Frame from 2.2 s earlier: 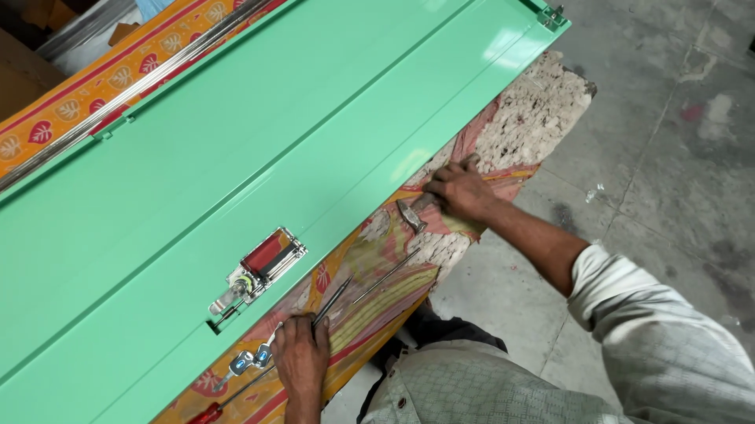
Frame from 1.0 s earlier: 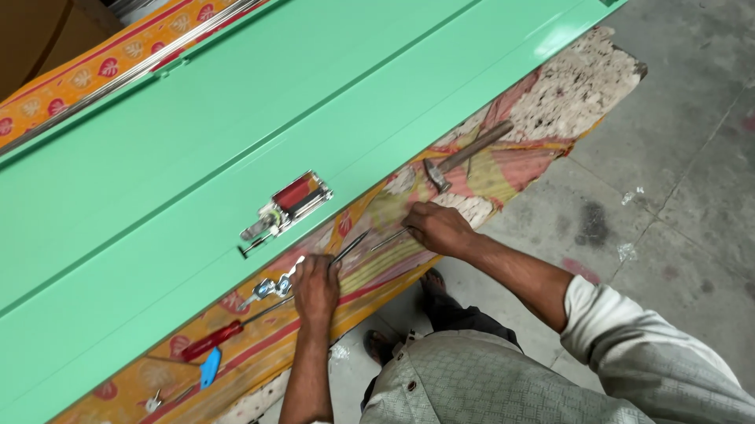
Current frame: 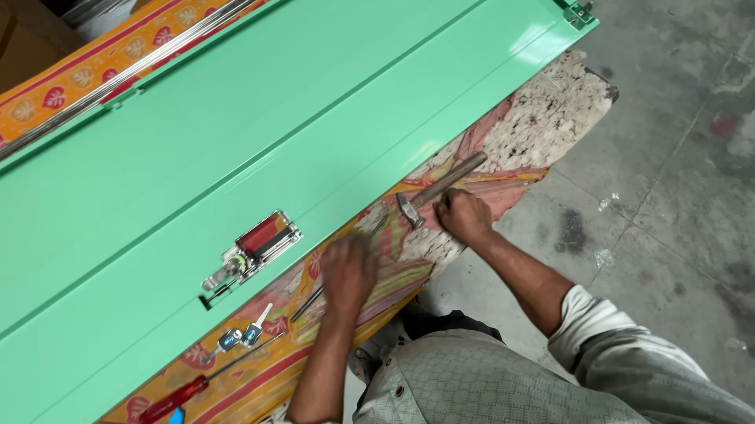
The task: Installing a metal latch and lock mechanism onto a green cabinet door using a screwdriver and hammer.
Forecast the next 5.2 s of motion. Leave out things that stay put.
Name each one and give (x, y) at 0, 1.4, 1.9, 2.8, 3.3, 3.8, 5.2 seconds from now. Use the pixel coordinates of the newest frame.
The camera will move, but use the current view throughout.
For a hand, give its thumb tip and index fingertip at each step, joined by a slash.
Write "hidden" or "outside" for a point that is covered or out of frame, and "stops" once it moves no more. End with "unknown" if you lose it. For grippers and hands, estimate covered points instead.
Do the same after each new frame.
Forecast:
long thin metal rod: (375, 230) (375, 230) (375, 230) (381, 232) (363, 256) (537, 298) hidden
thin wire hook: hidden (512, 144) (468, 184) (475, 184) stops
left hand: (375, 253)/(367, 241) (432, 214)/(425, 199) (426, 215)/(417, 205) (329, 285)/(325, 276) (335, 277)/(336, 264) (313, 299)/(305, 294) (231, 371)/(209, 363)
right hand: (437, 206)/(447, 206) (499, 168)/(500, 177) (466, 196)/(468, 203) (433, 210)/(422, 201) (395, 226)/(390, 217) (553, 273)/(543, 272) (233, 326)/(221, 314)

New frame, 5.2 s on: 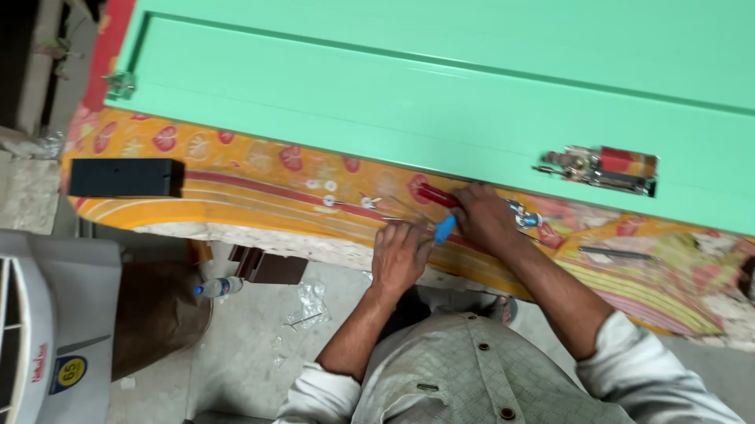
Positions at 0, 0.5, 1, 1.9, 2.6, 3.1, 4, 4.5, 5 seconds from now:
blue T-handle hex key: (445, 228) (445, 228) (445, 228) outside (711, 164) (676, 164) (674, 160) (705, 169) (672, 173)
metal latch and lock mechanism: (602, 168) (602, 168) (602, 168) (588, 170) (568, 167) (565, 165) (567, 165) (567, 166) (561, 165)
left hand: (427, 243)/(420, 223) (202, 212)/(182, 205) (351, 202)/(347, 191) (598, 214)/(588, 191) (584, 213)/(587, 187) (589, 212)/(587, 191) (590, 208)/(583, 192) stops
right hand: (456, 214)/(455, 197) (461, 222)/(453, 201) (502, 234)/(506, 221) (699, 197)/(711, 179) (665, 169)/(678, 151) (661, 174)/(648, 152) (661, 179)/(664, 169) (670, 179)/(670, 158) (652, 174)/(656, 138)

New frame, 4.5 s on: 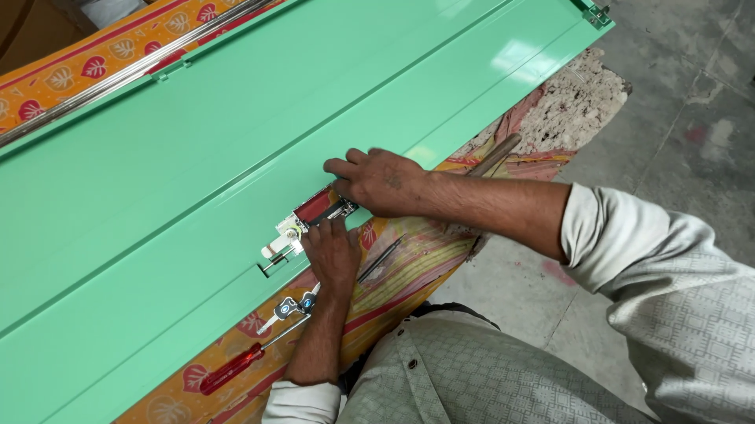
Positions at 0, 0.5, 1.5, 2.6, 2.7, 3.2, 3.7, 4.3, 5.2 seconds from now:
blue T-handle hex key: (349, 194) (339, 206) (340, 206) (328, 204) (325, 205) (307, 188) (299, 209) (288, 237) (305, 238)
metal latch and lock mechanism: (309, 219) (304, 222) (303, 220) (298, 222) (293, 223) (289, 223) (272, 230) (287, 240) (294, 235)
right hand: (358, 196)/(342, 185) (346, 199)/(327, 173) (353, 213)/(348, 184) (342, 201)/(334, 204) (340, 200)/(332, 206) (305, 199)/(300, 192) (296, 232)/(288, 228) (303, 230)/(289, 214) (321, 229)/(301, 225)

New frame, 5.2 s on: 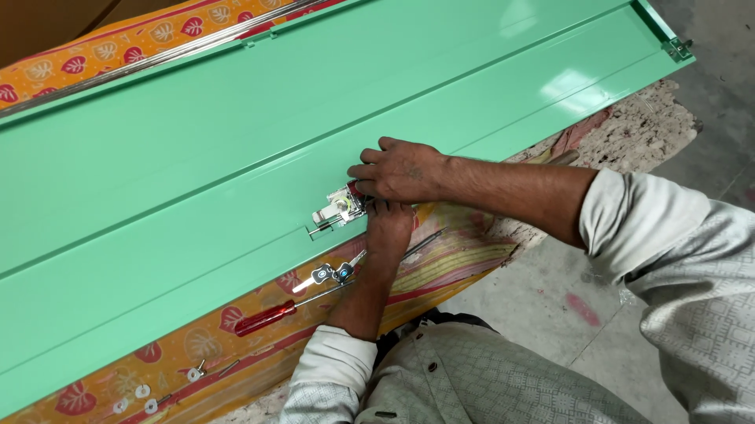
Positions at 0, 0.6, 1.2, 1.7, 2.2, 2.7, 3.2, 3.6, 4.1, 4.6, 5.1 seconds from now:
blue T-handle hex key: (370, 197) (381, 199) (350, 198) (366, 215) (358, 209) (350, 202) (394, 135) (479, 207) (464, 216) stops
thin wire hook: hidden hidden hidden hidden hidden hidden hidden hidden (542, 196) (443, 214) (313, 239)
metal latch and lock mechanism: (347, 203) (351, 202) (344, 202) (351, 208) (358, 197) (338, 218) (346, 200) (337, 199) stops
left hand: (411, 210)/(400, 197) (413, 210)/(401, 196) (408, 206)/(399, 182) (428, 223)/(414, 209) (364, 202)/(377, 186) (395, 221)/(387, 204) (413, 226)/(400, 202) (409, 257)/(406, 251) (405, 257)/(398, 249) (385, 274)/(381, 258) (352, 261)/(360, 251)
right hand: (385, 191)/(366, 185) (385, 188)/(368, 184) (351, 205)/(366, 187) (370, 238)/(389, 226) (341, 197)/(358, 210) (340, 212)/(344, 208) (381, 163)/(383, 159) (484, 200)/(480, 187) (543, 207)/(540, 199) (534, 210)/(541, 202) (381, 235)/(374, 236)

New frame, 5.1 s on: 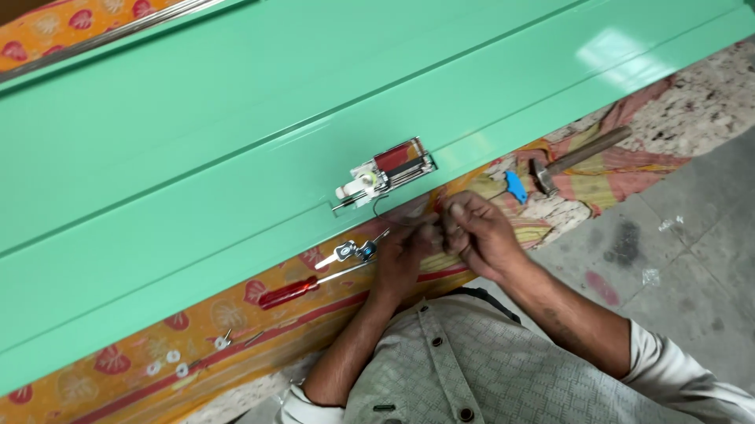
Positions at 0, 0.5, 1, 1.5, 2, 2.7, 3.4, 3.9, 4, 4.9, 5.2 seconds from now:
red-handled screwdriver: (310, 284) (310, 284) (310, 284) (310, 284) (310, 284) (308, 296) (240, 238) (225, 233) (230, 241) (209, 348) (201, 341)
thin wire hook: (389, 210) (400, 230) (396, 200) (406, 196) (415, 194) (434, 192) (411, 206) (418, 204) (414, 207) (406, 197) (385, 201)
left hand: (429, 233)/(436, 224) (406, 248)/(410, 258) (338, 201)/(322, 200) (322, 192)/(315, 206) (313, 198)/(309, 209) (268, 292)/(246, 306) (160, 226)/(179, 236) (160, 216)/(177, 228) (165, 218)/(182, 230) (156, 348)/(135, 368) (310, 233)/(296, 224)
right hand: (461, 209)/(453, 209) (412, 225)/(390, 211) (388, 189)/(391, 185) (357, 210)/(361, 203) (443, 203)/(429, 197) (443, 200)/(438, 194) (417, 201)/(414, 211) (447, 182)/(431, 198) (443, 183)/(427, 197) (410, 187)/(405, 188) (390, 203)/(382, 200)

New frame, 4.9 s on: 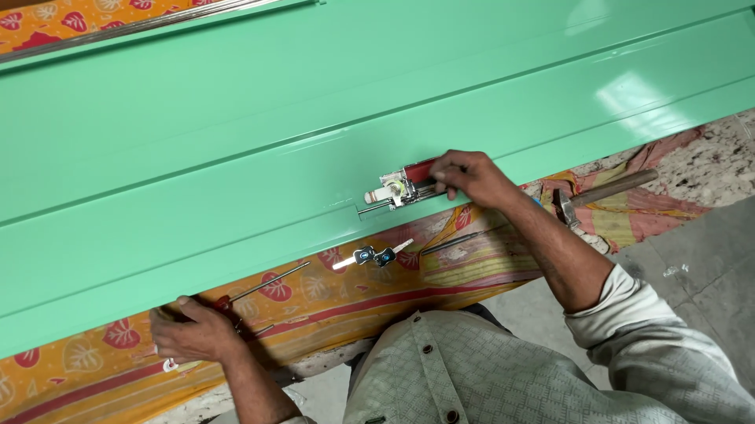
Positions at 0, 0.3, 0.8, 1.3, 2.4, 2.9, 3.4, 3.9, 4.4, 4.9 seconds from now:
wooden-handled hammer: (602, 192) (602, 192) (602, 192) (602, 192) (602, 192) (602, 192) (602, 192) (602, 192) (602, 191) (592, 216)
red-handled screwdriver: (224, 303) (221, 286) stops
thin wire hook: (434, 183) (413, 182) (457, 156) (429, 211) (428, 190) (414, 199) (410, 201) (443, 144) (468, 232) (468, 232)
metal latch and lock mechanism: (407, 185) (407, 185) (423, 181) (420, 177) stops
left hand: (177, 293)/(154, 310) (337, 205)/(324, 195) (393, 187)/(383, 181) (408, 218)/(404, 190) (409, 217)/(401, 185) (407, 217)/(402, 189) (404, 211)/(402, 190) (408, 219)/(400, 191) (407, 219)/(399, 189) (414, 217)/(405, 183)
right hand: (440, 174)/(434, 174) (419, 184)/(412, 181) (448, 145)/(450, 148) (436, 258)/(432, 241) (431, 191)/(432, 207) (417, 209)/(414, 214) (413, 210)/(414, 212) (445, 162)/(449, 169) (562, 203)/(556, 186) (579, 229)/(575, 215)

